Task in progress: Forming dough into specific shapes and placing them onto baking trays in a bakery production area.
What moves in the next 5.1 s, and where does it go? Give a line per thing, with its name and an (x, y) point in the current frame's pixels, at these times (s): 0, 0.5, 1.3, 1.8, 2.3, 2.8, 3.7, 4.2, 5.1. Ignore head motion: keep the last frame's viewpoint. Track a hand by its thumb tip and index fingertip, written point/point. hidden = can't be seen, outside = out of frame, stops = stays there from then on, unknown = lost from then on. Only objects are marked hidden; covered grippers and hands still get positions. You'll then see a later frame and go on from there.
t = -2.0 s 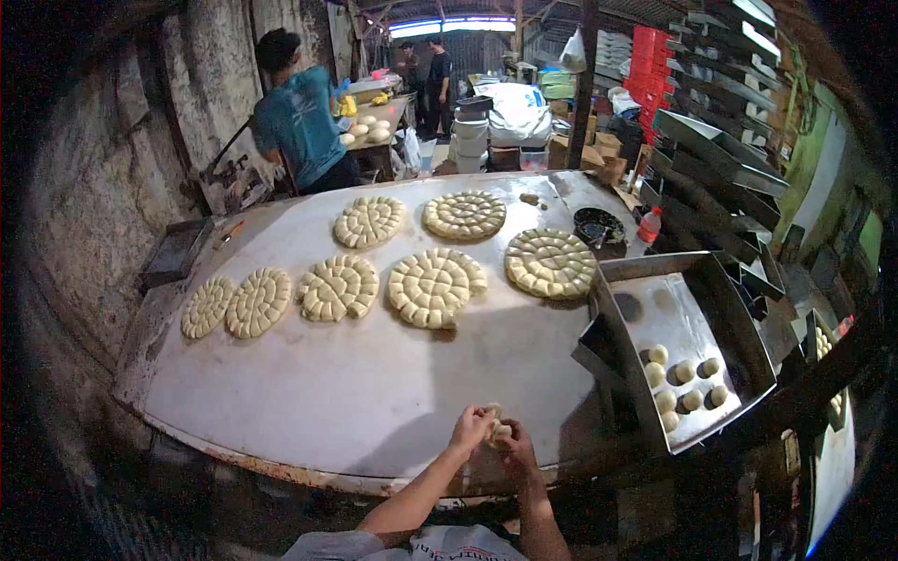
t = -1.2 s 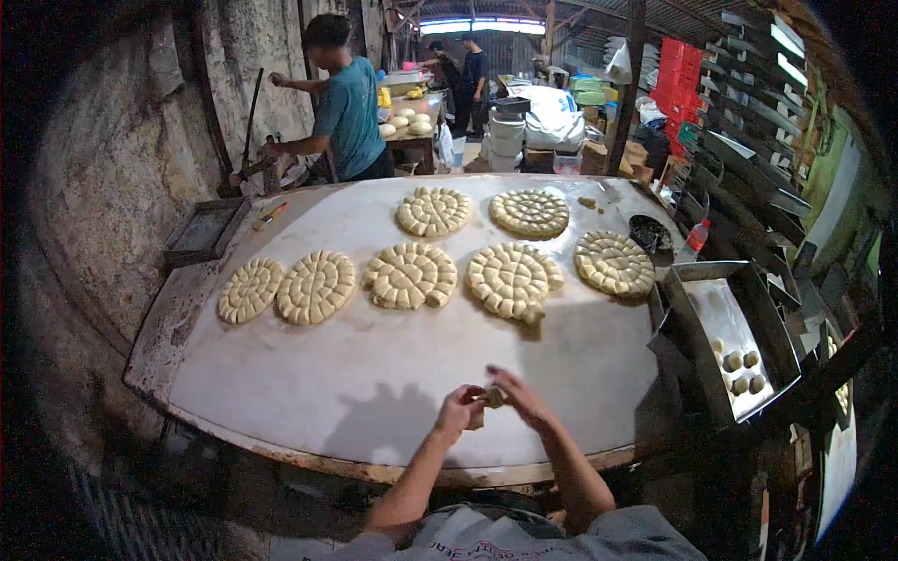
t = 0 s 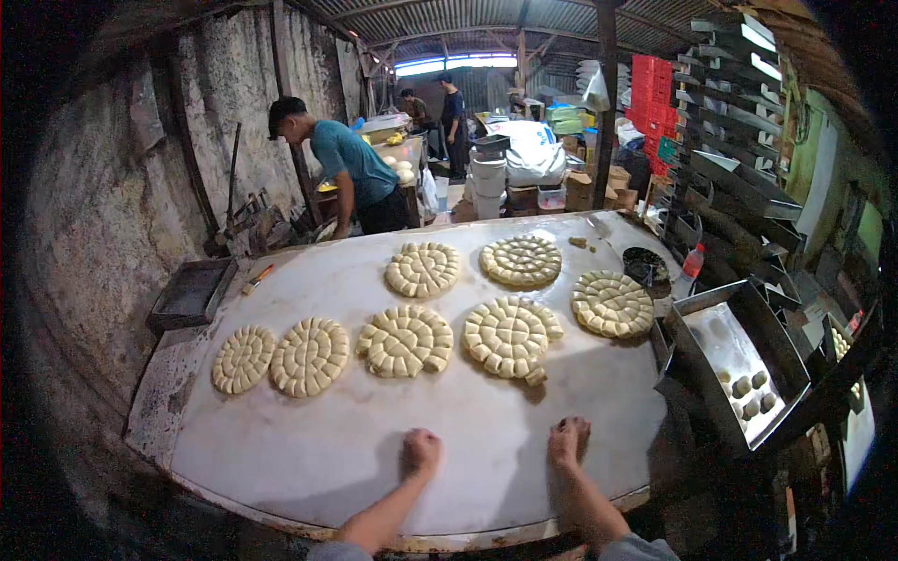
small dough ball: (421, 449) (378, 449) (455, 469) hidden hidden hidden hidden hidden hidden
small dough ball: (570, 438) hidden hidden (758, 377) (733, 345) stops
small dough ball: hidden hidden hidden hidden hidden hidden (506, 501) (529, 507) (538, 464)
small dough ball: (535, 376) (535, 376) (535, 376) (535, 376) (535, 376) (533, 377) (626, 473) (589, 486) hidden
left hand: (430, 439)/(430, 442) (392, 444)/(391, 447) (493, 470)/(491, 461) (723, 360)/(718, 343) (493, 493)/(488, 495) (520, 492)/(514, 496) (518, 489)/(510, 488) (548, 502)/(542, 497) (553, 458)/(548, 457)
right hand: (560, 429)/(565, 426) (572, 442)/(577, 434) (566, 497)/(564, 486) (789, 385)/(791, 356) (670, 474)/(671, 451) (533, 371)/(545, 367) (623, 465)/(620, 460) (577, 480)/(583, 477) (606, 444)/(610, 441)

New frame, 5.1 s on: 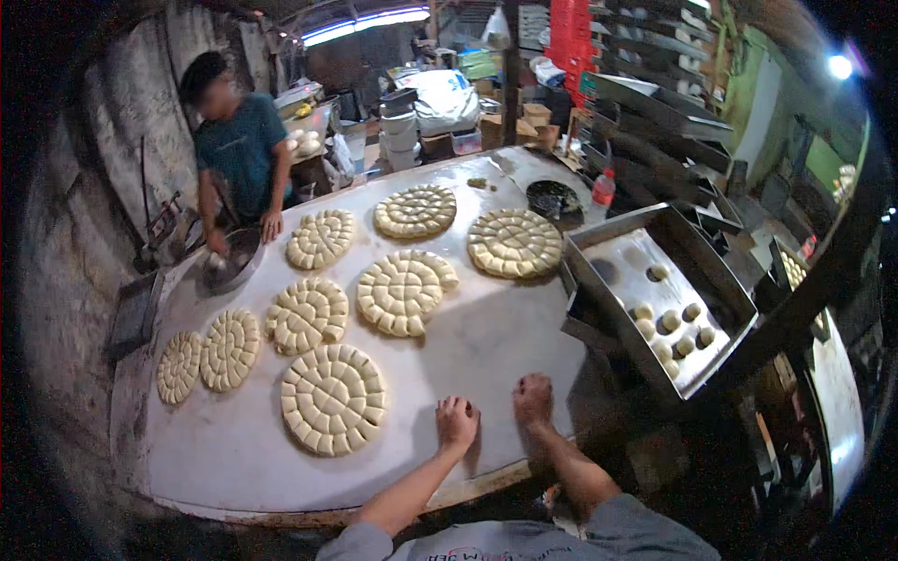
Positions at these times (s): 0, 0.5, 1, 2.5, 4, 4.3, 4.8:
small dough ball: (457, 419) (432, 446) (613, 272) hidden (615, 273) stops
small dough ball: hidden hidden (696, 254) (656, 269) stops
small dough ball: hidden hidden hidden (469, 438) (450, 432) (381, 423) (637, 255)
small dough ball: hidden hidden hidden (544, 407) (521, 403) (542, 388) (558, 476)
left hand: (471, 411)/(466, 411) (446, 435)/(436, 425) (628, 282)/(619, 259) (466, 431)/(464, 430) (461, 428)/(456, 427) (408, 422)/(402, 422) (636, 270)/(628, 250)
right hand: (529, 390)/(533, 386) (520, 434)/(517, 423) (704, 276)/(705, 258) (539, 409)/(536, 402) (517, 395)/(521, 393) (530, 397)/(533, 392) (576, 477)/(563, 465)

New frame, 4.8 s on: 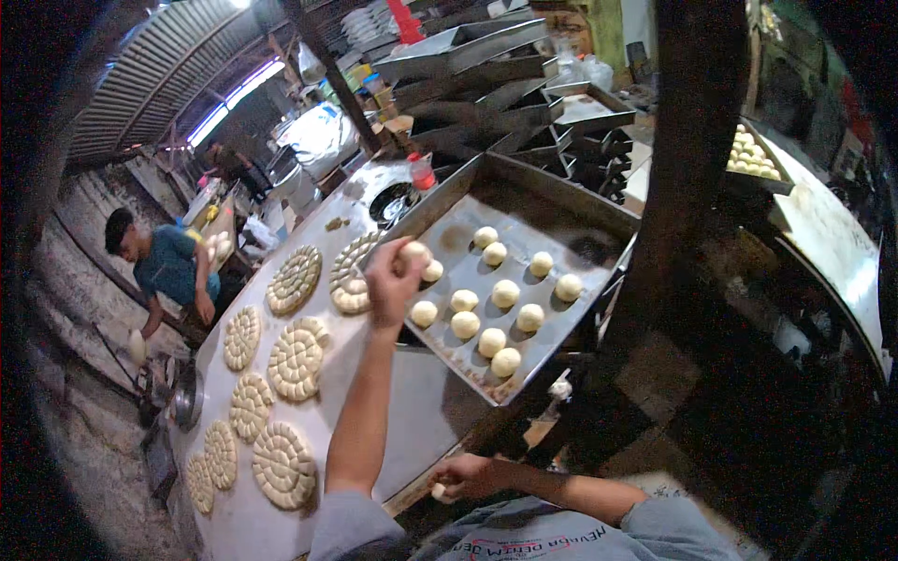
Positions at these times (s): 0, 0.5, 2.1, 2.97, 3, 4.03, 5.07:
small dough ball: (414, 255) (472, 274) stops
small dough ball: (441, 491) (531, 235) stops
small dough ball: hidden hidden hidden (360, 514) (358, 504) (328, 522) (388, 275)
small dough ball: hidden hidden (357, 387) (456, 439) (457, 435) (466, 420) (486, 437)
left hand: (423, 270)/(410, 253) (399, 427)/(399, 424) (267, 504)/(275, 502) (379, 501)/(374, 504) (380, 494)/(373, 497) (382, 499)/(378, 496) (401, 259)/(390, 252)
right hand: (442, 493)/(434, 482) (569, 226)/(569, 221) (318, 407)/(323, 390) (432, 444)/(424, 431) (433, 446)/(424, 433) (424, 431)/(426, 422) (480, 446)/(461, 429)

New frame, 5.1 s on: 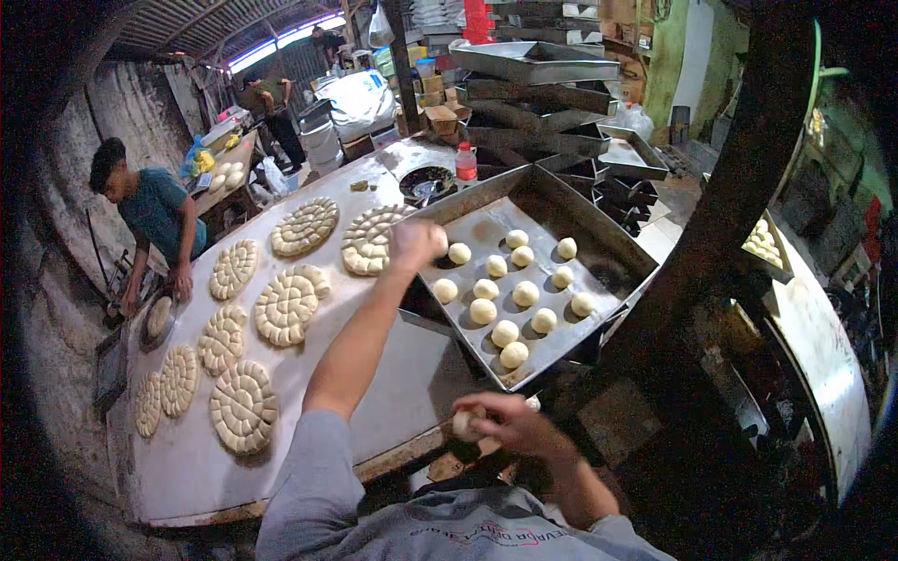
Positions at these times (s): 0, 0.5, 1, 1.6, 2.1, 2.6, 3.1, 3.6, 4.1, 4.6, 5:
small dough ball: (436, 241) (432, 261) stops
small dough ball: (466, 424) (472, 191) hidden hidden (484, 232) stops
small dough ball: hidden hidden hidden (258, 349) (286, 390) (318, 414) (346, 417) (329, 450) (333, 439) (313, 443) (330, 456)
small dough ball: hidden hidden (280, 336) (307, 316) (340, 354) (417, 355) (381, 376) (450, 397) (449, 411) (434, 399) (428, 417)
small dough ball: hidden hidden hidden (259, 353) (293, 381) (293, 408) (343, 337) stops
left hand: (430, 236)/(420, 227) (325, 423)/(325, 419) (254, 474)/(253, 472) (232, 458)/(241, 452) (274, 381)/(288, 371) (296, 396)/(303, 396) (353, 410)/(351, 402) (345, 455)/(335, 440) (343, 430)/(337, 431) (324, 433)/(321, 434) (340, 443)/(336, 442)
right hand: (472, 425)/(456, 405) (444, 199)/(455, 183) (264, 344)/(268, 339) (282, 330)/(286, 321) (307, 378)/(311, 345) (401, 376)/(404, 352) (345, 386)/(352, 373) (431, 388)/(437, 373) (419, 414)/(422, 403) (405, 400)/(410, 389) (402, 411)/(406, 406)

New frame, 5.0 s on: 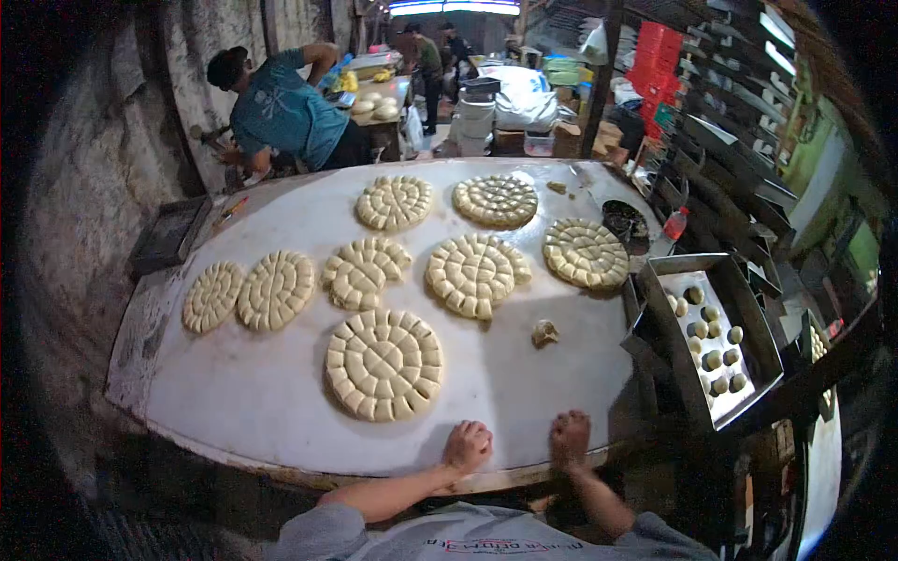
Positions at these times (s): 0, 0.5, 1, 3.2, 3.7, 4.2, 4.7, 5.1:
small dough ball: (476, 445) (490, 430) (702, 312) (696, 330) stops
small dough ball: (568, 432) (550, 425) (650, 475) (735, 329) stops
small dough ball: (544, 332) (544, 332) (544, 332) (561, 409) (566, 417) (592, 424) (594, 411) (582, 410)
small dough ball: hidden hidden hidden (499, 307) (477, 447) (493, 431) (484, 414) (498, 430)
left hand: (492, 435)/(489, 432) (505, 435)/(501, 426) (700, 317)/(697, 311) (408, 316)/(409, 320) (494, 439)/(483, 431) (499, 430)/(495, 422) (503, 415)/(499, 412) (514, 425)/(509, 420)
right hand: (560, 421)/(565, 417) (541, 428)/(547, 418) (686, 471)/(661, 455) (512, 417)/(512, 409) (562, 422)/(569, 400) (567, 412)/(573, 407) (582, 402)/(588, 400) (572, 402)/(576, 396)

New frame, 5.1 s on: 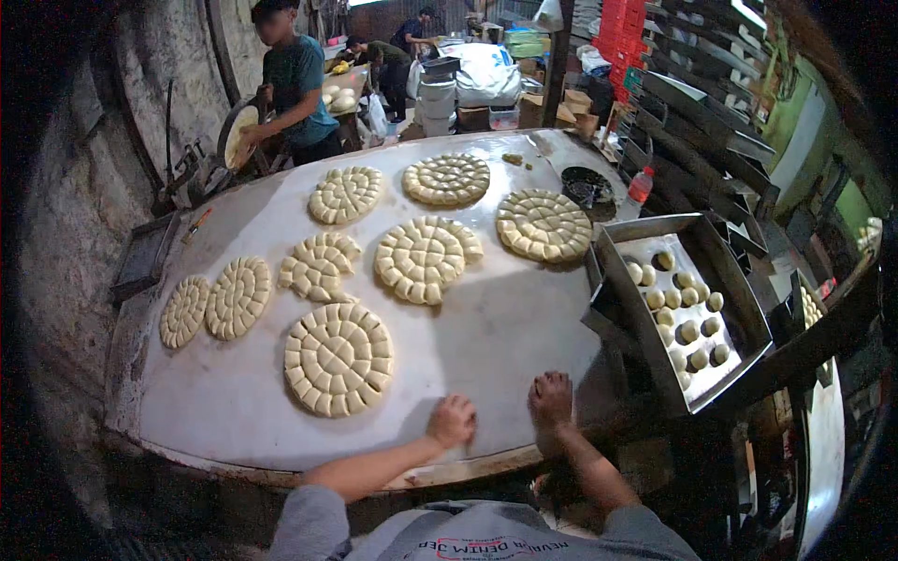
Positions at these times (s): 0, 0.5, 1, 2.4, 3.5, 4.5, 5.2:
small dough ball: (547, 393) (499, 456) (694, 398) hidden (667, 261) stops
small dough ball: (457, 419) (508, 370) (647, 256) stops
small dough ball: hidden hidden hidden (369, 272) (506, 427) (424, 442) (413, 385)
small dough ball: hidden hidden hidden (369, 247) (544, 426) (559, 435) (537, 369)
left hand: (472, 413)/(468, 409) (515, 375)/(518, 351) (634, 244)/(627, 221) (458, 436)/(456, 428) (521, 426)/(516, 417) (443, 430)/(441, 428) (437, 375)/(431, 377)
right hand: (534, 385)/(537, 379) (532, 456)/(521, 439) (729, 407)/(735, 377) (356, 241)/(373, 241) (541, 430)/(537, 417) (539, 410)/(542, 402) (531, 369)/(537, 365)

